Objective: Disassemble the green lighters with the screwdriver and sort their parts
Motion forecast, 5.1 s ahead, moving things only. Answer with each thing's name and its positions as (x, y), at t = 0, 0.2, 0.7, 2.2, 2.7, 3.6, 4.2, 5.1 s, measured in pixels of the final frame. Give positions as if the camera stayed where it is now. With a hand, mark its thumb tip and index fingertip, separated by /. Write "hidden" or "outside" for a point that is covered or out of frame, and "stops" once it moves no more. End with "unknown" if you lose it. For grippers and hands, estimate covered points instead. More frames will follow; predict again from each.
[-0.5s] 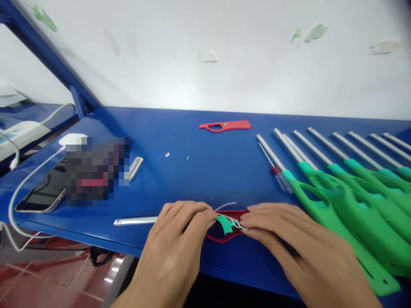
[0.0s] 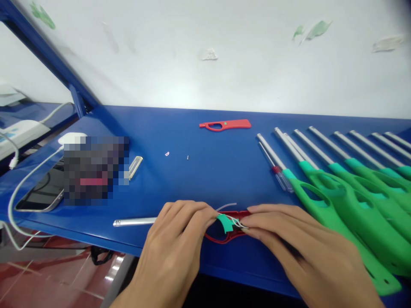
open red lighter body with metal tube and green trigger: (234, 224) (234, 224) (234, 226) (233, 229) (231, 229) stops
left hand: (204, 216)/(219, 217) (200, 217)/(218, 216) (199, 220)/(218, 219) (213, 239)/(217, 228) (214, 235)/(217, 228) (210, 237)/(215, 228) (214, 241)/(216, 230) (214, 239)/(217, 230)
right hand: (260, 230)/(242, 230) (262, 229)/(241, 230) (260, 231)/(241, 232) (252, 232)/(240, 237) (259, 237)/(242, 241) (254, 229)/(246, 247) (248, 233)/(241, 237) (252, 238)/(239, 238)

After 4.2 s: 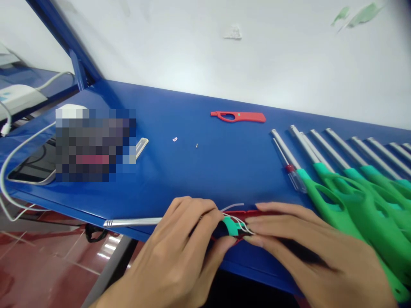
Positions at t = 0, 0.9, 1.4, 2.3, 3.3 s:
left hand: (222, 233)/(225, 223) (223, 231)/(226, 223) (175, 224)/(195, 219) (178, 216)/(199, 212) (195, 218)/(220, 216)
right hand: (261, 230)/(250, 232) (263, 234)/(249, 233) (253, 238)/(245, 218) (254, 236)/(235, 216) (264, 239)/(244, 223)

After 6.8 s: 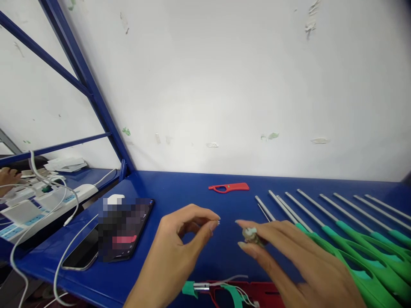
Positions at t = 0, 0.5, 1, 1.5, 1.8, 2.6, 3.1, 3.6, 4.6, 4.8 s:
clear lighter fuel tank: (255, 238) (254, 247) (254, 248) (251, 254) (253, 251) (272, 270) (268, 276) stops
tiny white plastic valve lever: (218, 222) (236, 239) (236, 247) (236, 258) (238, 254) (256, 268) (252, 276) stops
left hand: (217, 220)/(220, 226) (236, 234)/(242, 244) (225, 235)/(219, 258) (217, 256)/(211, 281) (226, 242)/(228, 257) (235, 275)/(241, 288) (236, 271)/(242, 284) (236, 271)/(244, 285) (236, 270)/(242, 288) (237, 270)/(242, 290)
right hand: (246, 241)/(240, 221) (247, 250)/(234, 236) (254, 252)/(231, 234) (256, 250)/(233, 243) (253, 251)/(233, 241) (268, 268)/(270, 280) (274, 276)/(263, 287) (279, 289)/(251, 275) (278, 290)/(258, 286) (275, 288)/(259, 288)

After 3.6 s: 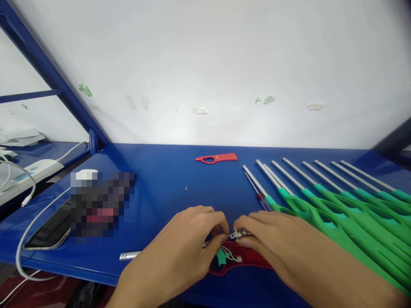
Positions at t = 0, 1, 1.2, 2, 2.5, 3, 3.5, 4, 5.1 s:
left hand: (220, 234)/(226, 245) (220, 233)/(224, 248) (220, 233)/(225, 249) (220, 236)/(224, 250) (220, 235)/(227, 252) (221, 235)/(227, 252) (216, 231)/(222, 242) (220, 234)/(223, 249) (221, 241)/(226, 258)
right hand: (257, 243)/(233, 234) (256, 243)/(238, 243) (254, 242)/(240, 245) (258, 245)/(247, 251) (254, 241)/(247, 251) (255, 239)/(251, 255) (250, 230)/(245, 241) (248, 232)/(247, 245) (246, 240)/(254, 258)

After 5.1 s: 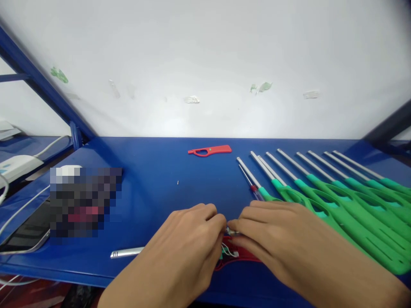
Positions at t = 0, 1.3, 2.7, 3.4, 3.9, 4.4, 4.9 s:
clear lighter fuel tank: (236, 231) (237, 231) (238, 229) (237, 228) (247, 237) stops
tiny white plastic valve lever: (227, 230) (225, 231) (226, 228) (227, 230) (237, 239) (233, 240) (237, 241)
left hand: (213, 235)/(217, 252) (203, 234)/(216, 247) (209, 230)/(221, 240) (198, 216)/(205, 226) (179, 243)/(193, 228) (175, 245)/(192, 242) (186, 240)/(199, 236)
right hand: (238, 234)/(245, 251) (236, 239)/(240, 250) (241, 231)/(242, 245) (241, 229)/(236, 234) (254, 244)/(234, 237) (248, 247)/(231, 228) (257, 257)/(235, 240)

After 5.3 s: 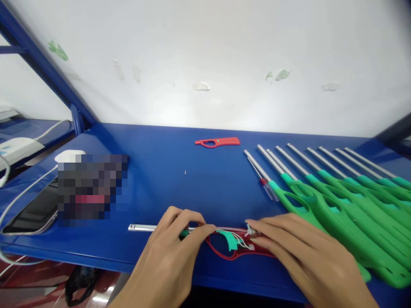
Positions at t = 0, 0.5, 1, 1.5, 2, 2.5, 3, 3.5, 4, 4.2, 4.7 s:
right hand: (271, 241)/(250, 228) (271, 243)/(248, 230) (271, 241)/(246, 231) (266, 236)/(244, 227) (278, 243)/(261, 230) (288, 246)/(262, 238) (294, 257)/(247, 234) (295, 256)/(247, 231) (301, 254)/(260, 235) (276, 250)/(251, 225) (239, 184)/(224, 182)

